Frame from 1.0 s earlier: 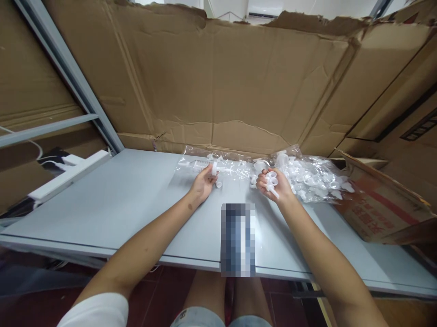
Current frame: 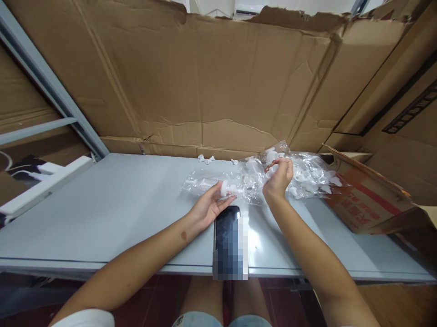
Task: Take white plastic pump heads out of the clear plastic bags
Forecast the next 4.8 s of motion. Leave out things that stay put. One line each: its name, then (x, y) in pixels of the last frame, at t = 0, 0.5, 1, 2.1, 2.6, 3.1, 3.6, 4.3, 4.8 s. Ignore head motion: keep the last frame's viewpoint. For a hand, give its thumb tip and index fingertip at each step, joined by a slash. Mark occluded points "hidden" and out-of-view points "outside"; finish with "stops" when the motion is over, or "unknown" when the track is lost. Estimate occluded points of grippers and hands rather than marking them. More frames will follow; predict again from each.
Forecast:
handful of small white plastic pump heads: (272, 170) (270, 167) (269, 171) (271, 171) (265, 175) (269, 182) (261, 179) (273, 186) (271, 194)
left hand: (222, 183)/(222, 188) (221, 183)/(225, 189) (218, 181)/(223, 186) (215, 179)/(222, 184) (215, 179)/(223, 184) (214, 178)/(223, 183) (218, 181)/(226, 188) (215, 179)/(221, 185) (220, 183)/(223, 186)
right hand: (280, 160)/(278, 164) (275, 155)/(272, 162) (270, 158)/(270, 166) (263, 173)/(263, 175) (251, 175)/(254, 178) (259, 185)/(259, 185) (250, 177)/(259, 181) (263, 166)/(261, 179) (270, 192)/(261, 184)

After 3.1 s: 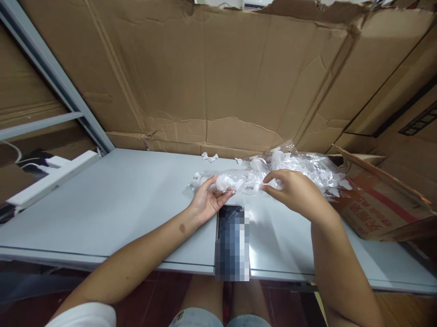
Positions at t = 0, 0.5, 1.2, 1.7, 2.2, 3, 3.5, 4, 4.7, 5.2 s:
clear plastic bag with a white syringe-like pump: (225, 183) (226, 185) (224, 183) (225, 188) (227, 187) (228, 186) (227, 184) (226, 180) (224, 175) (233, 176)
handful of small white plastic pump heads: (274, 183) (266, 179) (279, 187) (276, 196) (272, 193) hidden hidden hidden hidden hidden
left hand: (218, 177)/(226, 182) (221, 180)/(230, 187) (218, 178)/(225, 184) (223, 182)/(227, 185) (223, 182)/(227, 186) (221, 181)/(228, 185) (220, 179)/(229, 184) (215, 175)/(224, 180) (217, 177)/(224, 177) (233, 190)/(248, 197)
right hand: (264, 185)/(264, 186) (255, 177)/(264, 182) (269, 166)/(267, 180) (275, 193)/(266, 184) (269, 186)/(260, 181) (267, 186)/(260, 172) (257, 175)/(259, 179) (266, 177)/(260, 168) (242, 173)/(240, 169) (248, 166)/(255, 155)

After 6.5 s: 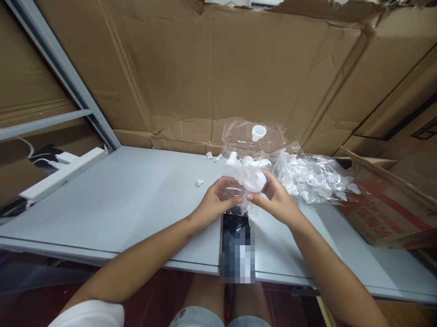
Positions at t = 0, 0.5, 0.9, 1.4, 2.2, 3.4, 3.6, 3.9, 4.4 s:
clear plastic bag with a white syringe-like pump: (250, 170) (238, 179) (233, 179) (245, 174) (253, 170) (250, 181) (248, 184) (252, 179) (259, 175)
left hand: (242, 198)/(238, 186) (234, 199)/(230, 179) (238, 202)/(231, 181) (235, 194)/(233, 178) (231, 185)/(226, 192) (226, 185)/(224, 187) (226, 185)/(223, 190) (226, 185)/(224, 190) (231, 187)/(233, 184)
right hand: (249, 194)/(250, 169) (241, 211)/(238, 183) (239, 209)/(236, 182) (248, 204)/(251, 177) (258, 198)/(258, 176) (255, 202)/(257, 178) (254, 208)/(255, 181) (256, 202)/(258, 178) (259, 196)/(262, 174)

